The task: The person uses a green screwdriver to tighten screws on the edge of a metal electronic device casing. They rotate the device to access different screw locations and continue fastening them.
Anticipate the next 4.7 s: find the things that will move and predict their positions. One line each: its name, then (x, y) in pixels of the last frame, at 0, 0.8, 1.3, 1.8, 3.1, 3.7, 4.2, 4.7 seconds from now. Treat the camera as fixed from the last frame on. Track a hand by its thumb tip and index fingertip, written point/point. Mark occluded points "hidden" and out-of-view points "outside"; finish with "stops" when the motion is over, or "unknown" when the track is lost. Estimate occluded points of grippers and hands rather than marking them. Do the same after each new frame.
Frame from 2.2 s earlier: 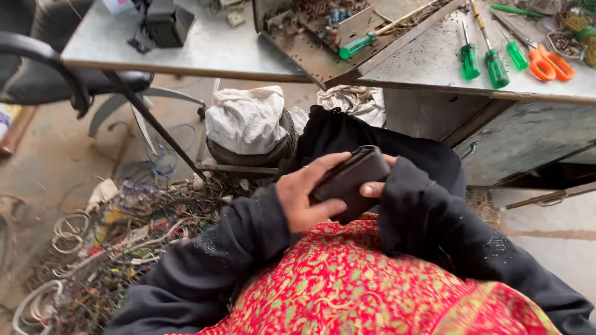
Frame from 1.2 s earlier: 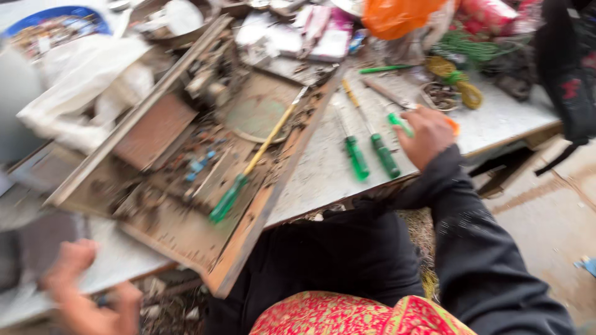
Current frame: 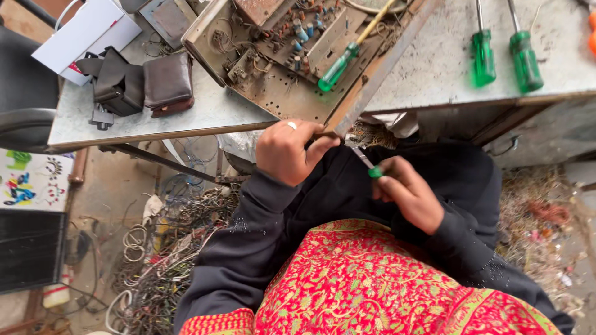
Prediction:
small green screwdriver: (373, 170) (361, 177) (362, 175) (363, 173) (368, 169) (368, 168) (374, 160) (375, 159)
rusty open metal device casing: (307, 33) (317, 33) (313, 37) (312, 35) (313, 35) (315, 32) (312, 30) (323, 10)
left hand: (337, 138)/(320, 131) (318, 133)/(317, 128) (321, 133)/(321, 127) (323, 132)/(321, 126) stops
right hand: (383, 178)/(378, 174) (372, 176)/(360, 184) (374, 174)/(362, 184) (376, 173)/(364, 182) (379, 168)/(367, 178) (377, 167)/(367, 173) (378, 172)/(382, 163) (377, 167)/(378, 155)

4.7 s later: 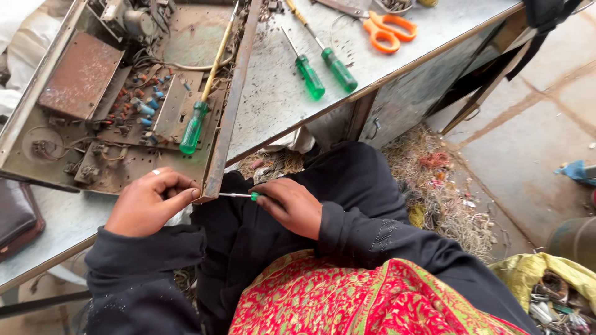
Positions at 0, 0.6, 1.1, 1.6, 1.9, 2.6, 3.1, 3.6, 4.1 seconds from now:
rusty open metal device casing: (144, 88) (142, 86) (146, 109) (140, 114) (140, 112) (143, 84) (145, 79) (146, 91) (152, 110)
left hand: (195, 193)/(192, 189) (195, 191)/(191, 188) (199, 194)/(196, 189) (201, 192)/(197, 187) (201, 190)/(197, 186) (195, 194)/(191, 190) (199, 191)/(195, 187) (202, 191)/(199, 185) (210, 190)/(206, 186)
right hand: (258, 203)/(254, 192) (255, 204)/(251, 189) (256, 206)/(254, 189) (255, 207)/(248, 193) (255, 207)/(248, 194) (253, 210)/(246, 195) (259, 202)/(240, 189) (261, 203)/(247, 192) (265, 203)/(250, 190)

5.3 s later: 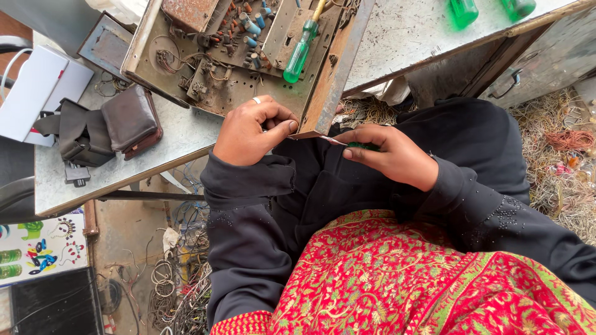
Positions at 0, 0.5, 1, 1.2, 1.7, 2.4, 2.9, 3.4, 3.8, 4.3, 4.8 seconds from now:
small green screwdriver: (352, 146) (351, 143) (351, 143) (349, 146) (349, 145) (337, 141) (344, 150) (351, 146) (347, 149) (351, 149) (355, 147)
rusty open metal device casing: (253, 26) (257, 21) (258, 17) (256, 18) (251, 20) outside outside outside outside (250, 26) (252, 27)
right hand: (346, 156)/(336, 141) (345, 152)/(335, 139) (343, 151)/(333, 139) (343, 154)/(333, 144) (344, 152)/(331, 143) (342, 153)/(331, 136) (347, 160)/(333, 147) (346, 156)/(344, 138) (343, 159)/(338, 141) (353, 152)/(341, 147) (360, 148)/(341, 145)

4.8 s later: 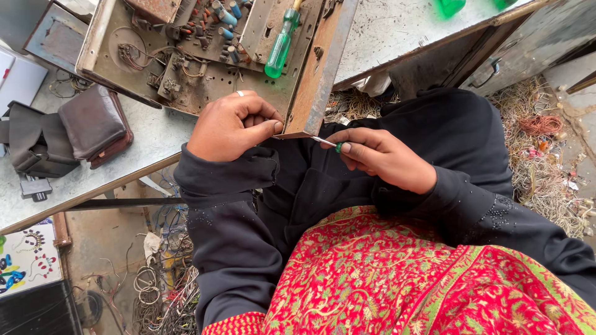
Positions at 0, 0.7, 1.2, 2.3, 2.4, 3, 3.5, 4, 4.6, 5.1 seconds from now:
small green screwdriver: (339, 147) (341, 143) (331, 146) (315, 136) (312, 139) (335, 125) (405, 4) outside stops
rusty open metal device casing: (225, 20) (223, 23) outside outside outside outside stops
right hand: (344, 147)/(325, 145) (338, 154)/(328, 134) (333, 159)/(326, 142) (299, 140)/(297, 140) (296, 142)/(293, 140) (326, 132)/(326, 114) (402, 15)/outside (301, 139)/(295, 128) (296, 135)/(292, 128) (292, 137)/(290, 125)

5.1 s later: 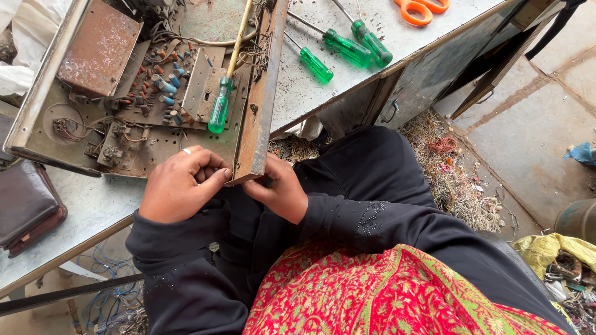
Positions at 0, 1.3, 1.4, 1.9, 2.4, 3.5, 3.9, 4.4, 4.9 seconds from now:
rusty open metal device casing: (166, 63) (172, 61) (172, 62) (173, 61) (173, 62) (163, 88) (168, 84) (174, 81) (180, 64)

